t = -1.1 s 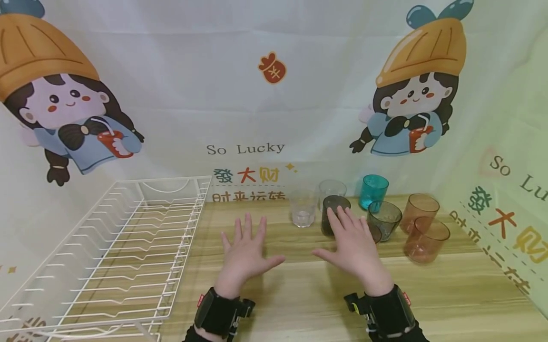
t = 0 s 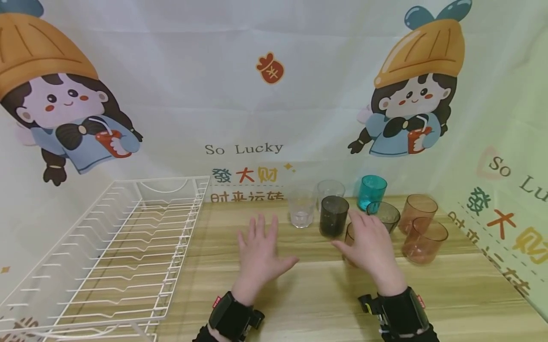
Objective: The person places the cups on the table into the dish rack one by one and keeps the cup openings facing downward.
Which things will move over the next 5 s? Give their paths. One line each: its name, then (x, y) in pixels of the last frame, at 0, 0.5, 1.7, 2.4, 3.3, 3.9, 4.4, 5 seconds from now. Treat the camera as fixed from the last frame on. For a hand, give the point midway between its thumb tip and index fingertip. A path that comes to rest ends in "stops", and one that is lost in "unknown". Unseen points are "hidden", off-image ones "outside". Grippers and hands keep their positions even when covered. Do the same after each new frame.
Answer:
pink translucent cup: (356, 244) (358, 244) (350, 242) (342, 230) (328, 206) (320, 204) (309, 207) (306, 210)
left hand: (279, 232) (284, 236) (294, 243) (299, 233) (289, 213) (287, 207) stops
right hand: (331, 223) (336, 232) (339, 236) (332, 229) (322, 211) (319, 211) (312, 214) (310, 215)

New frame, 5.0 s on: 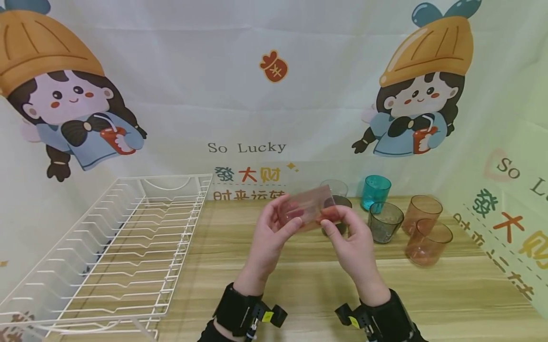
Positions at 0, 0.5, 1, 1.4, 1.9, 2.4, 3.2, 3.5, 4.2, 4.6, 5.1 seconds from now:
pink translucent cup: (307, 210) (305, 209) (298, 206) (293, 196) (289, 180) (268, 169) (222, 170) (203, 169) (170, 183) (159, 191) (150, 197)
left hand: (288, 205) (287, 204) (277, 202) (271, 192) (266, 176) (249, 164) (208, 162) (190, 160) (163, 177) (154, 181) (151, 187)
right hand: (312, 215) (316, 210) (324, 209) (328, 210) (329, 212) (333, 217) (338, 224) (342, 226) (348, 231) (351, 233) (356, 233)

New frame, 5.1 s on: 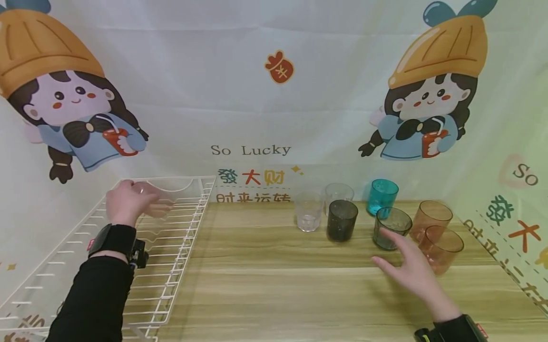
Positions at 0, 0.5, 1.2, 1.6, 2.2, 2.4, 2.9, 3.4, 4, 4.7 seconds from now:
pink translucent cup: (152, 199) (146, 202) (145, 201) (144, 201) stops
right hand: (362, 239) (364, 238) (366, 240) (369, 240) (372, 234) (372, 228) (376, 224) (379, 222) (383, 220) (403, 227)

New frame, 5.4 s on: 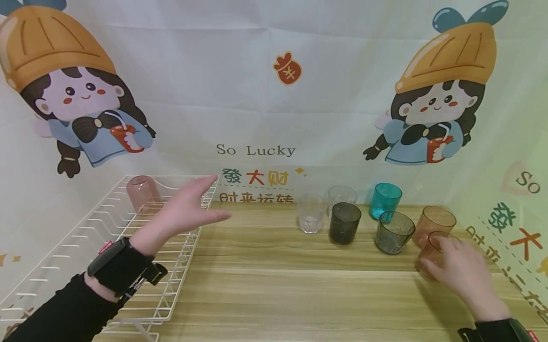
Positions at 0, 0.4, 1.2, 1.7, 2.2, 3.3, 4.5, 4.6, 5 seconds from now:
pink translucent cup: (437, 256) (436, 256) (423, 254) (394, 246) (371, 239) (340, 209) (334, 196) (331, 198) (328, 199)
right hand: (410, 246) (413, 250) (403, 246) (376, 243) (358, 235) (334, 212) (334, 198) (332, 199) (328, 202)

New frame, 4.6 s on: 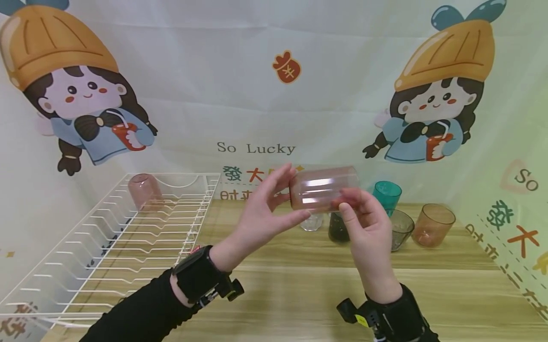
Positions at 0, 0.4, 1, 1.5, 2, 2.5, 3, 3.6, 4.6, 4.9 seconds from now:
pink translucent cup: (325, 190) (322, 191) (318, 195) (308, 191) (293, 186) (271, 177) (253, 168) (236, 167) (210, 165) (199, 164)
left hand: (292, 187) (293, 189) (291, 190) (282, 187) (268, 182) (248, 175) (232, 167) (216, 163) (194, 160) (185, 159)
right hand: (330, 196) (326, 198) (325, 201) (332, 199) (341, 201) (348, 206) (354, 209) (362, 217) (371, 225) (373, 226)

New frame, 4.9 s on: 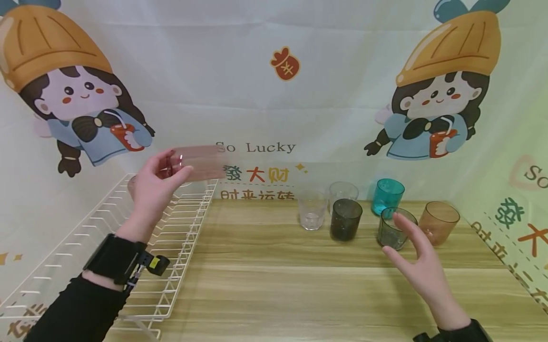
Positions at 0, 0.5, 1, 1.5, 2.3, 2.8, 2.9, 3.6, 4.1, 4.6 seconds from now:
pink translucent cup: (197, 163) (183, 163) (176, 163) (175, 170) (176, 180) (185, 186) (187, 188) (188, 192) stops
left hand: (183, 159) (170, 159) (163, 158) (165, 163) (170, 174) (182, 177) (184, 178) (190, 181) (194, 180) (193, 177)
right hand: (375, 226) (376, 227) (376, 229) (377, 231) (383, 232) (385, 233) (386, 233) (384, 236) (376, 236) (374, 235)

